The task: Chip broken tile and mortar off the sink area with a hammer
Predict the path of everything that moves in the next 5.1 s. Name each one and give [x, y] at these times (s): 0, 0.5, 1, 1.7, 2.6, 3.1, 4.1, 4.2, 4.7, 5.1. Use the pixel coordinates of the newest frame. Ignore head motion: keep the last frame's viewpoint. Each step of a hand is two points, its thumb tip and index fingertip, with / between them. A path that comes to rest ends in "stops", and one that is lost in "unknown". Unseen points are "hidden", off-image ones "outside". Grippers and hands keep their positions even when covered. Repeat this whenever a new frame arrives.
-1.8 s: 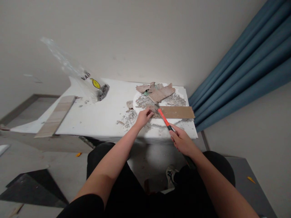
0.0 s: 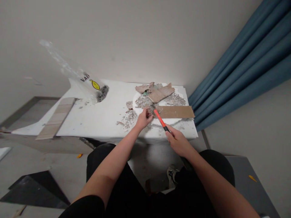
hammer with orange and black handle: [165, 127] [167, 126] [165, 127] [169, 128] [174, 125] stops
left hand: [152, 116]/[151, 109] [146, 112]/[147, 106] [146, 115]/[149, 109] [138, 120]/[136, 118] [139, 122]/[137, 122] [140, 126]/[139, 125] [151, 111]/[151, 111] [152, 112]/[152, 112] [154, 113]/[153, 115] [155, 113]/[154, 116]
right hand: [167, 132]/[162, 123] [168, 131]/[164, 122] [165, 132]/[162, 123] [169, 132]/[166, 124] [174, 129]/[171, 123] stops

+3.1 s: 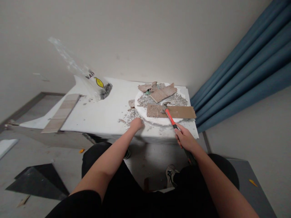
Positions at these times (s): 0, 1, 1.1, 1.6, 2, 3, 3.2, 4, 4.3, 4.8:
hammer with orange and black handle: [175, 125] [174, 126] [174, 125] [174, 126] [174, 126] [167, 128] [169, 127] [166, 128] [171, 130] [175, 128]
left hand: [141, 125]/[140, 124] [152, 110]/[152, 111] [154, 111]/[153, 111] [155, 112]/[154, 114] [156, 113]/[156, 115] [152, 112]/[152, 112] [143, 107]/[144, 105] [133, 123]/[133, 121] [134, 117]/[134, 116] [157, 117]/[158, 117]
right hand: [174, 130]/[171, 122] [173, 130]/[171, 122] [174, 130]/[172, 122] [174, 130]/[171, 123] [174, 130]/[171, 123] [169, 133]/[165, 124] [169, 132]/[166, 123] [167, 132]/[163, 124] [172, 133]/[169, 126] [176, 132]/[172, 125]

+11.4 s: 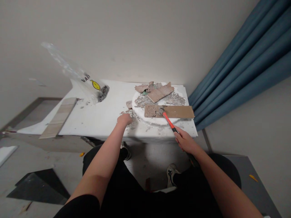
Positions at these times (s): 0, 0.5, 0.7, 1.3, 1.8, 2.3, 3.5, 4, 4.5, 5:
hammer with orange and black handle: [174, 129] [173, 127] [170, 127] [168, 126] [176, 123] stops
left hand: [132, 119]/[130, 118] [133, 124]/[130, 122] [131, 124]/[129, 122] [137, 125]/[132, 122] [137, 123]/[136, 121] [135, 115]/[134, 113] [134, 113]/[133, 110] [154, 113]/[153, 115] stops
right hand: [174, 133]/[171, 126] [174, 132]/[170, 125] [171, 132]/[168, 124] [169, 131]/[166, 123] [176, 127]/[174, 120] stops

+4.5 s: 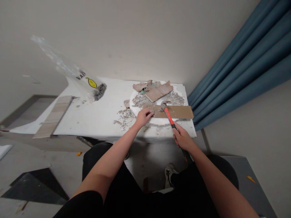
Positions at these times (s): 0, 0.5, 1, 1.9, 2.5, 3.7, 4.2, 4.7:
hammer with orange and black handle: [173, 125] [173, 124] [169, 127] [166, 129] [176, 125] stops
left hand: [153, 113]/[152, 116] [153, 114]/[153, 116] [154, 115]/[152, 117] [130, 117]/[130, 114] [130, 121]/[129, 118] [129, 119]/[130, 119] [129, 120]/[129, 120] [129, 113]/[129, 110]
right hand: [173, 129]/[170, 122] [173, 129]/[170, 121] [169, 134]/[166, 123] [166, 135]/[164, 125] [176, 129]/[173, 122] stops

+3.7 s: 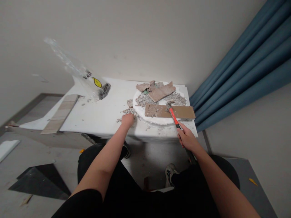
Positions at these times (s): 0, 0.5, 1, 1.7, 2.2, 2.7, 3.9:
left hand: [132, 118]/[132, 118] [131, 119]/[132, 119] [132, 112]/[132, 109] [155, 114]/[153, 115] [157, 112]/[155, 115] stops

